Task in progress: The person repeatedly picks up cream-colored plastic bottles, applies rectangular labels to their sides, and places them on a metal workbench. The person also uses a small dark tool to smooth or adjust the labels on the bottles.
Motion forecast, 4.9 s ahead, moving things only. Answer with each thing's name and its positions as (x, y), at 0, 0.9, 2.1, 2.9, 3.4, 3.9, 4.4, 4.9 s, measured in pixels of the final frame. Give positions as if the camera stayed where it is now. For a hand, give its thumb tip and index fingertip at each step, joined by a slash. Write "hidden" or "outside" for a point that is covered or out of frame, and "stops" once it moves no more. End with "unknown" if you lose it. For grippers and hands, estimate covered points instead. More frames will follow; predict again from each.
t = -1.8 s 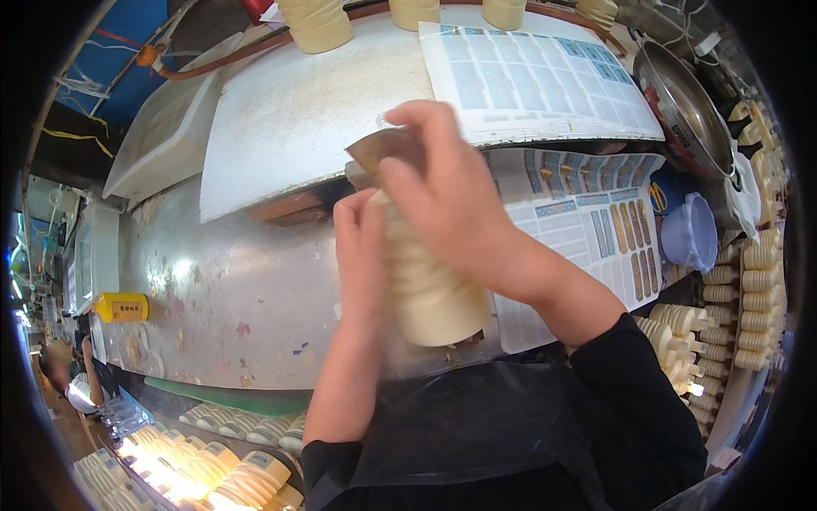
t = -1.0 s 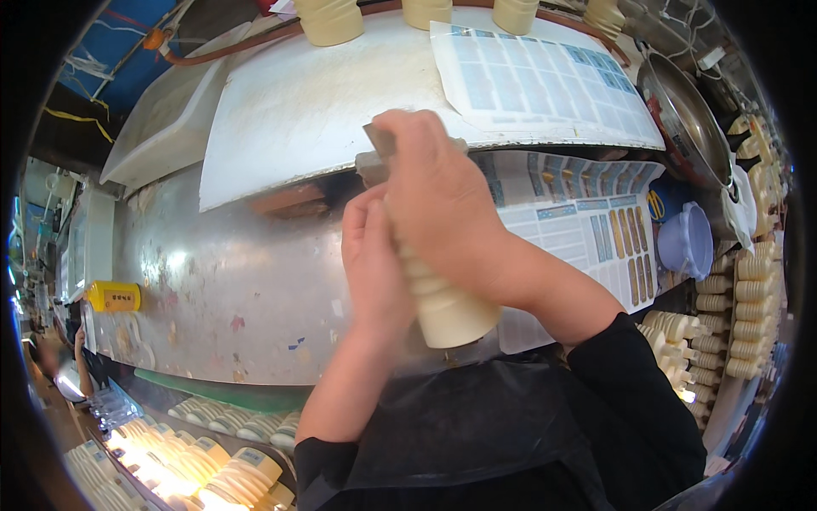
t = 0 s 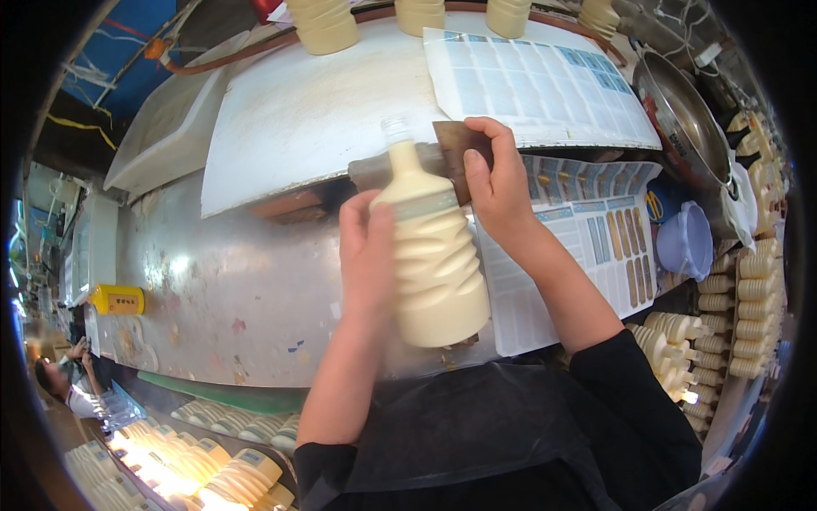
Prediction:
small dark brown scraper: (456, 151) (391, 141) hidden (587, 146) (584, 124) (601, 184) (547, 318) hidden
blue barcode label: hidden hidden hidden hidden (562, 68) (591, 112) (509, 265) (437, 306)
left hand: (383, 205)/(380, 195) (445, 260)/(385, 218) (435, 262)/(363, 207) (435, 299)/(368, 245) (433, 307)/(365, 251) (425, 297)/(359, 247) (430, 332)/(375, 281) (422, 297)/(379, 261)
right hand: (471, 155)/(471, 122) (407, 147)/(406, 120) (437, 199)/(428, 175) (586, 98)/(593, 82) (577, 87)/(572, 85) (593, 150)/(593, 122) (516, 265)/(510, 256) (468, 343)/(469, 331)

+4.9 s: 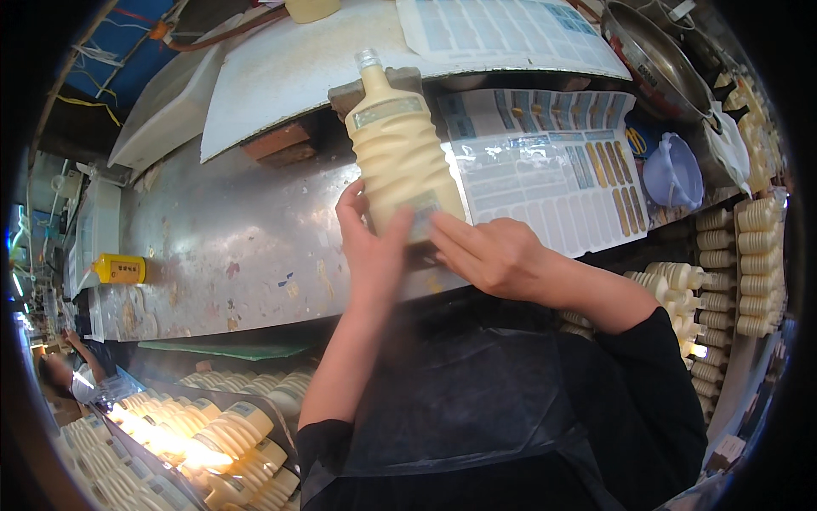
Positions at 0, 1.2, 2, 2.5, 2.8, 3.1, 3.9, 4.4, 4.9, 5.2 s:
small dark brown scraper: hidden (486, 253) (477, 260) (478, 258) (477, 232) (438, 202) (447, 170) (451, 181) (414, 255) (421, 238)
left hand: (403, 209)/(362, 183) (393, 221)/(361, 187) (406, 225)/(365, 187) (409, 223)/(365, 187) (420, 229)/(364, 187) (420, 228)/(360, 187) (383, 220)/(351, 190) (396, 204)/(358, 182) (382, 199)/(363, 187) (357, 200)/(368, 186)
right hand: (451, 253)/(449, 236) (441, 206)/(452, 172) (437, 213)/(452, 177) (437, 213)/(452, 180) (454, 191)/(457, 168) (447, 202)/(443, 174) (452, 180)/(460, 144) (462, 188)/(468, 151) (448, 257)/(432, 249) (414, 271)/(407, 263)

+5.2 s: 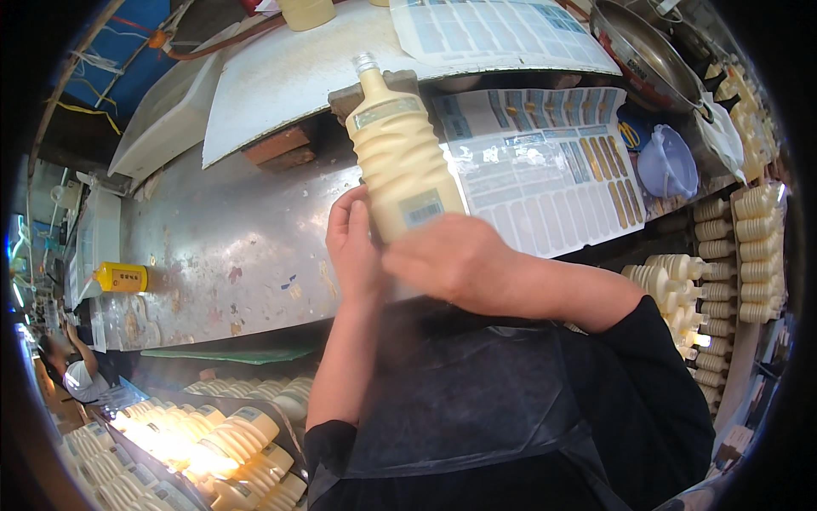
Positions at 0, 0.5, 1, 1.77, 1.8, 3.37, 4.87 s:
small dark brown scraper: (422, 235) (432, 209) (426, 200) (435, 114) (433, 115) (324, 60) outside
blue barcode label: (421, 210) (419, 217) (422, 221) (425, 226) (424, 225) outside hidden
left hand: (358, 200)/(368, 188) (369, 201)/(365, 189) (403, 210)/(360, 190) (355, 120)/(362, 118) (356, 119)/(365, 117) unknown
right hand: (417, 267)/(409, 259) (465, 214)/(451, 204) (439, 206)/(430, 185) (442, 105)/(439, 87) (445, 106)/(442, 88) (333, 55)/(316, 36) outside

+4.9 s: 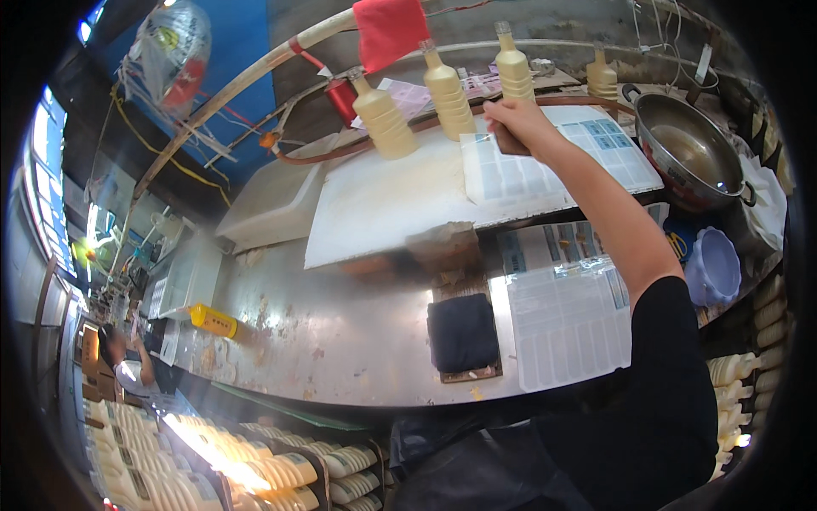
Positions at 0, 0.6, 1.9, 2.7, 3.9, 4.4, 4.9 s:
small dark brown scraper: (509, 139) (443, 72) (517, 333) (582, 332) (621, 359) (624, 380) (623, 393)
cream ribbed bottle: (449, 98) (452, 102) (461, 298) (447, 303) (442, 296) stops
gold strip label: (630, 282) (630, 282) (630, 282) (630, 282) (632, 281) (636, 299) (611, 345)
left hand: (134, 485)/(109, 484) (210, 400)/(193, 394) (465, 304)/(428, 270) (448, 326)/(412, 294) (441, 318)/(411, 288) (436, 319)/(412, 287) (440, 313)/(413, 286)
right hand: (483, 109)/(485, 121) (412, 60)/(430, 59) (488, 290)/(485, 268) (580, 291)/(582, 274) (635, 321)/(633, 300) (635, 352)/(639, 325) (631, 360)/(625, 342)

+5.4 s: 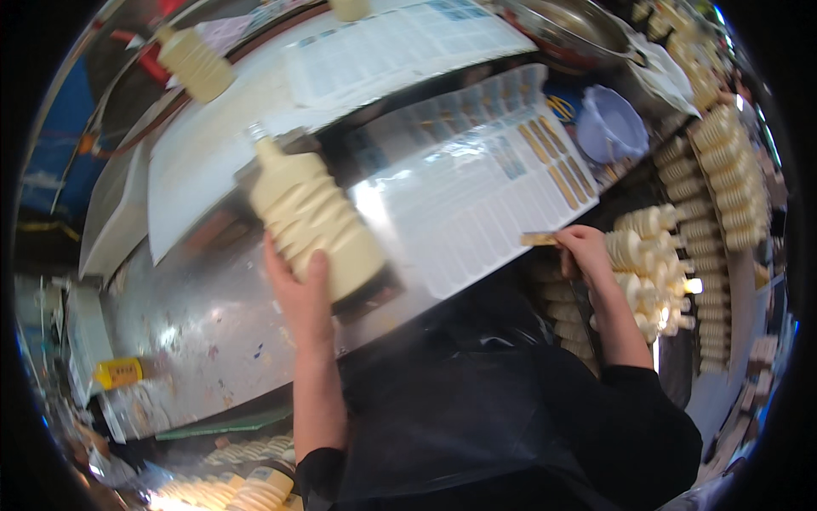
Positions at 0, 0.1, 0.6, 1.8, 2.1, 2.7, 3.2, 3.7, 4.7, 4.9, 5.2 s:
small dark brown scraper: (567, 264) (568, 263) (357, 206) (373, 198) (364, 218) (366, 220) (364, 221) (369, 206) (369, 214) (375, 207) (375, 201)
gold strip label: (540, 239) (541, 238) (262, 185) (281, 185) (282, 182) (284, 182) (284, 181) (284, 177) (290, 177) stops
left hand: (313, 251)/(271, 230) (310, 252)/(274, 232) (266, 224)/(250, 206) (258, 208)/(254, 197) (281, 198)/(263, 193) (282, 199)/(263, 194) (281, 201)/(262, 194) (270, 202)/(261, 192) (273, 199)/(263, 193) (267, 200)/(261, 193) (266, 203)/(258, 192)
right hand: (557, 231)/(557, 242) (555, 230)/(556, 233) (297, 160)/(299, 170) (322, 159)/(324, 159) (307, 181)/(316, 167) (307, 182)/(317, 168) (303, 184)/(317, 170) (310, 166)/(310, 166) (310, 170)/(304, 169) (319, 168)/(306, 171) (327, 156)/(315, 165)

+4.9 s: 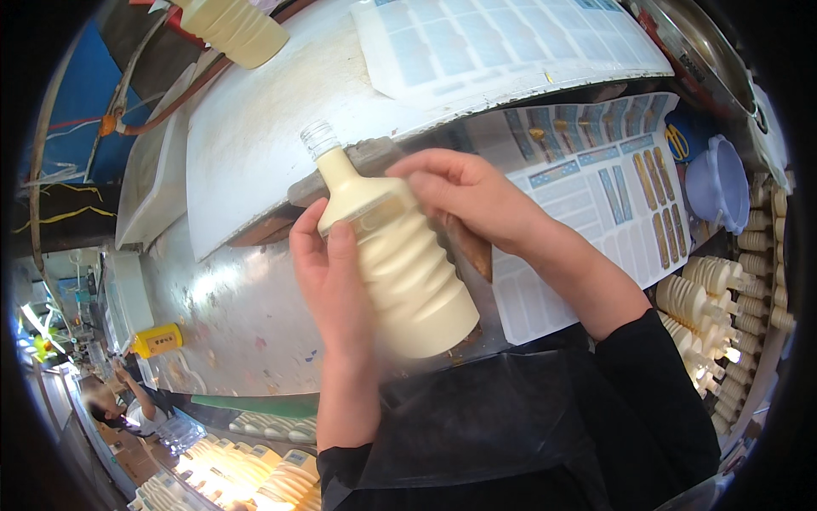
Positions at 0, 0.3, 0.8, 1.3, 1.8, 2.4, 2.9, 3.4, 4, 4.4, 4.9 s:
small dark brown scraper: (472, 249) (471, 238) (438, 172) (458, 259) (465, 259) (471, 246) (466, 255) (446, 183) (401, 158) (412, 145) (382, 165)
gold strip label: (374, 217) (367, 217) (367, 221) (375, 216) (383, 215) (395, 213) (390, 215) (381, 212) stops
left hand: (335, 222)/(326, 203) (333, 224)/(322, 202) (298, 237)/(326, 203) (331, 222)/(354, 195) (336, 218)/(357, 194) (387, 237)/(357, 197) (349, 217)/(359, 200) (282, 233)/(341, 194) (329, 221)/(347, 196) (311, 218)/(348, 194) (330, 213)/(355, 194)
right hand: (407, 188)/(387, 180) (419, 169)/(399, 174) (450, 174)/(439, 152) (392, 199)/(404, 176) (400, 195)/(409, 174) (415, 187)/(415, 169) (406, 195)/(410, 176) (431, 156)/(421, 139) (412, 150)/(406, 112) (420, 138)/(413, 102) (397, 155)/(388, 117)

